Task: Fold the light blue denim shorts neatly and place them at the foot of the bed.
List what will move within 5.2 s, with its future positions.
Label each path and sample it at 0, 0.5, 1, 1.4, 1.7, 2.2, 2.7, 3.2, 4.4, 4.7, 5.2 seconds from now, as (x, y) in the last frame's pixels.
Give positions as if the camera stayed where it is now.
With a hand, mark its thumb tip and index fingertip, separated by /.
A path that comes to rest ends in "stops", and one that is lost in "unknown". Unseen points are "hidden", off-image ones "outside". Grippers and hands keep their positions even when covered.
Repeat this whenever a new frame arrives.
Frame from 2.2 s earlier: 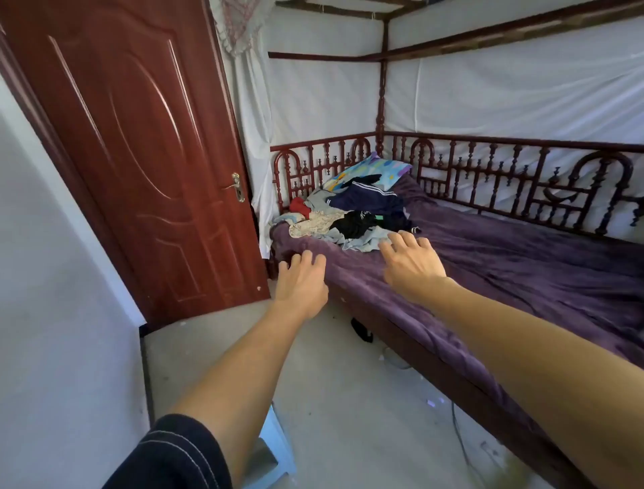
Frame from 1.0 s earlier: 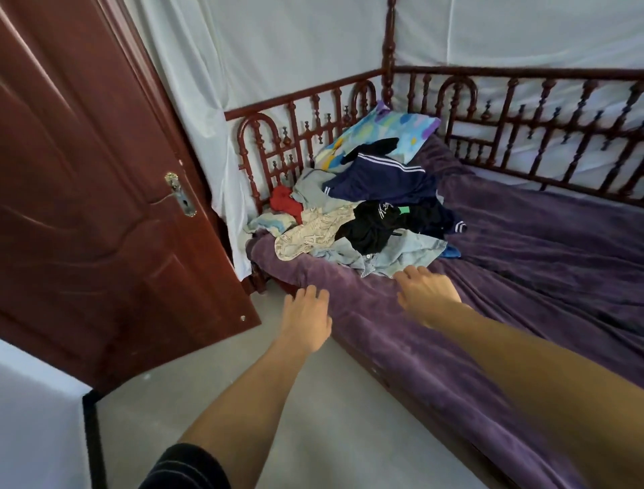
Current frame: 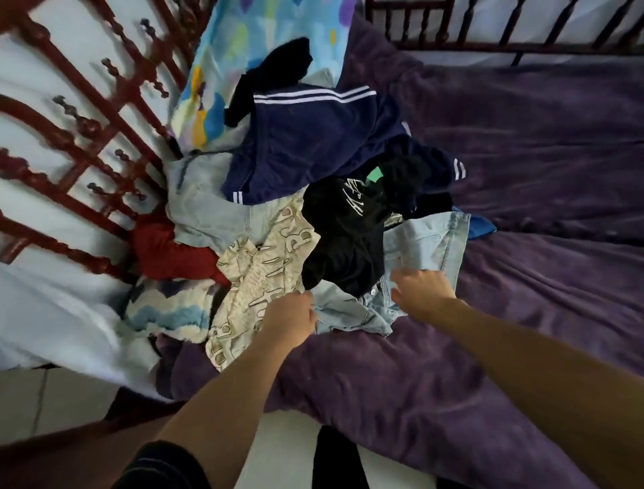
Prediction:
light blue denim garment: (392, 274) (394, 289) (383, 291) (413, 310) (541, 314) outside outside outside outside outside outside
left hand: (312, 306)/(309, 301) (313, 315)/(307, 302) (301, 297)/(300, 299) (381, 324)/(390, 315) (535, 307)/(519, 316) outside outside outside/(625, 345) outside outside outside
right hand: (393, 284)/(395, 277) (358, 323)/(365, 316) (373, 327)/(380, 332) (587, 374)/(597, 378) outside unknown

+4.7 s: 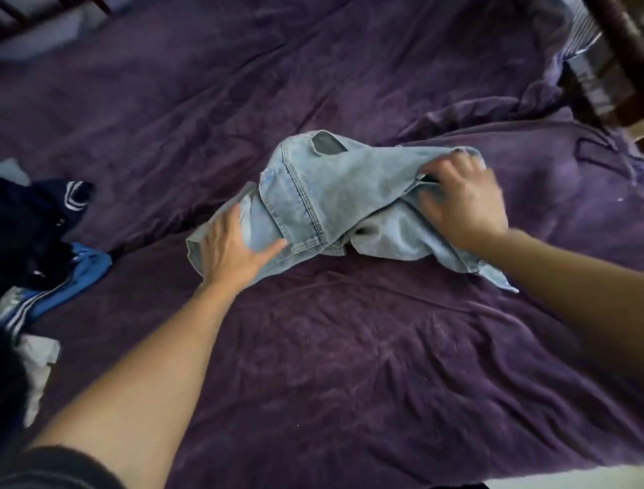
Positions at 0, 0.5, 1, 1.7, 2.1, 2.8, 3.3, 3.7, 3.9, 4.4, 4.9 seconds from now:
light blue denim garment: (347, 202) (341, 220) (370, 315) (411, 274) (417, 273) (401, 284) (388, 282) (389, 275) (383, 272) (384, 274) (387, 277)
left hand: (284, 240)/(237, 204) (229, 253)/(227, 252) (232, 220)/(231, 227) (259, 206)/(250, 204) (288, 324)/(317, 283) (243, 308)/(244, 319) (338, 300)/(333, 265) (281, 247)/(251, 242) (259, 238)/(251, 233) (303, 298)/(303, 295) (285, 238)/(285, 226)
right hand: (423, 193)/(428, 166) (412, 239)/(414, 244) (438, 292)/(450, 295) (514, 178)/(513, 168) (407, 334)/(406, 324) (488, 359)/(505, 335) (459, 250)/(455, 227) (462, 206)/(466, 216) (455, 190)/(463, 191) (483, 315)/(507, 319) (517, 273)/(532, 255)

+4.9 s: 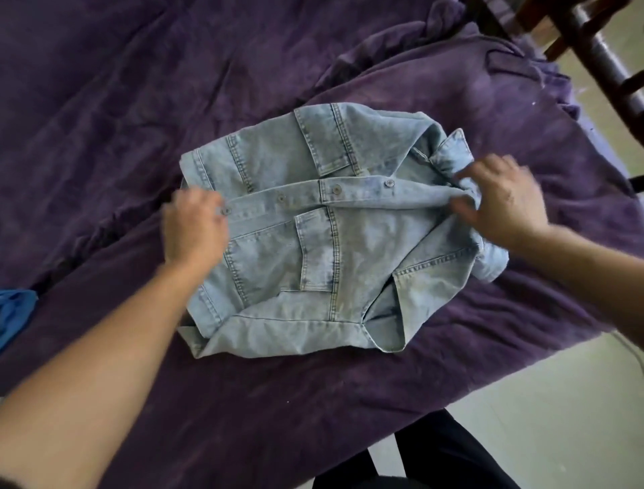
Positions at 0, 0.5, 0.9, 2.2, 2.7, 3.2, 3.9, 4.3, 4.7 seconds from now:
light blue denim garment: (332, 232) (334, 233) (336, 238) (339, 179) (268, 194) (278, 194) (267, 203) (258, 228) (277, 218)
left hand: (220, 219)/(217, 207) (259, 349)/(279, 310) (200, 293)/(212, 296) (283, 209)/(269, 181) (166, 243)/(145, 219) (298, 232)/(292, 208) (172, 271)/(171, 250) (178, 258)/(170, 240) (261, 209)/(244, 189)
right hand: (450, 195)/(461, 175) (473, 296)/(459, 276) (500, 245)/(513, 245) (480, 150)/(498, 129) (280, 238)/(259, 212) (352, 152)/(385, 143) (256, 190)/(287, 148) (269, 228)/(269, 194) (301, 232)/(326, 196)

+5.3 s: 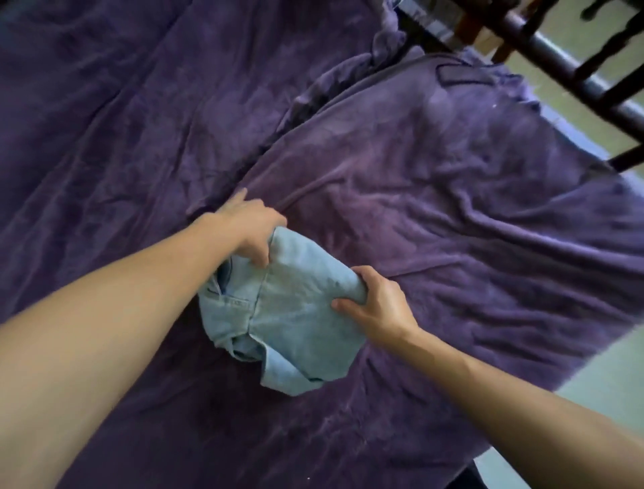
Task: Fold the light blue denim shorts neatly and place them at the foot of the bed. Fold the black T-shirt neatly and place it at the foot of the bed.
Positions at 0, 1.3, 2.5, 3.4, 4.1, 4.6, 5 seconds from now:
light blue denim garment: (284, 308) (542, 184) hidden hidden hidden (509, 205) (509, 205)
left hand: (267, 263)/(283, 238) (526, 161)/(530, 130) outside outside outside outside outside
right hand: (334, 302)/(345, 273) (556, 203)/(580, 173) outside outside outside unknown

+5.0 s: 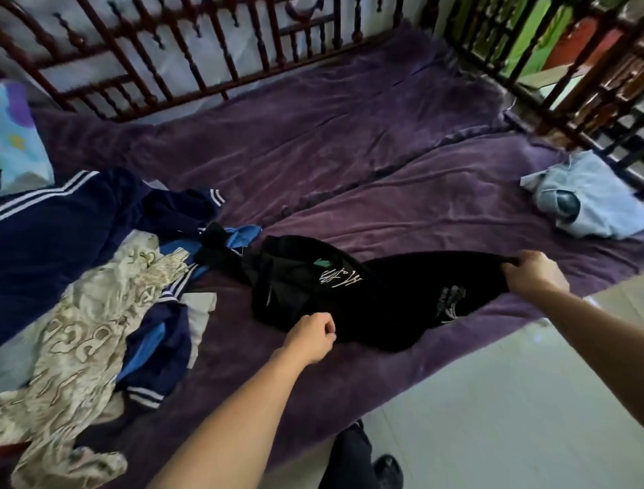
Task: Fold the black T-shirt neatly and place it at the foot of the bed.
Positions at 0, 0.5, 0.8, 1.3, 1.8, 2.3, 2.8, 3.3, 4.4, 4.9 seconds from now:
black printed shirt: (367, 292) (371, 279) (382, 266) (405, 206) (391, 219) (394, 226) (411, 232) (415, 231) (423, 260) (402, 231)
left hand: (333, 334)/(334, 334) (349, 284)/(333, 271) (355, 271)/(352, 278) (352, 163)/(348, 160) (326, 260)/(315, 236) (321, 270)/(322, 272) (396, 288)/(382, 272) (314, 245)/(301, 249) (369, 240)/(345, 240) (305, 175)/(297, 174)
right hand: (501, 266)/(507, 267) (435, 303)/(433, 278) (451, 284)/(451, 286) (451, 165)/(453, 168) (394, 308)/(386, 287) (494, 267)/(490, 265) (459, 296)/(448, 275) (460, 273)/(457, 267) (455, 203)/(467, 192) (461, 159)/(461, 156)

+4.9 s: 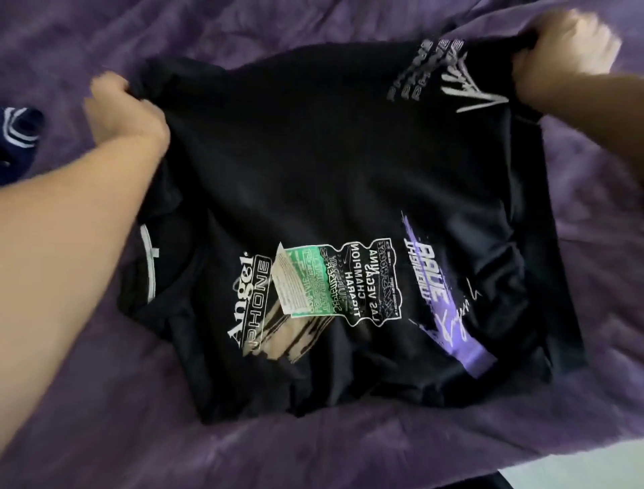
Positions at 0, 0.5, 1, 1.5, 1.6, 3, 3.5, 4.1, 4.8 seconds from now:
black printed shirt: (352, 232) (353, 237) (338, 230) (330, 207) (326, 215) (316, 258) (329, 251) (332, 275) (302, 275)
left hand: (134, 98)/(124, 90) (260, 352)/(257, 326) (197, 347)/(204, 325) (164, 243)/(162, 238) (144, 270)/(148, 263) (151, 373)/(158, 365) (227, 348)/(219, 360) (223, 416)/(213, 394) (212, 408)/(211, 404)
right hand: (530, 58)/(534, 46) (390, 329)/(378, 298) (403, 342)/(396, 307) (362, 264)/(363, 232) (311, 292)/(300, 259) (413, 402)/(408, 397) (507, 357)/(550, 341) (346, 249)/(356, 254) (244, 234)/(270, 200)

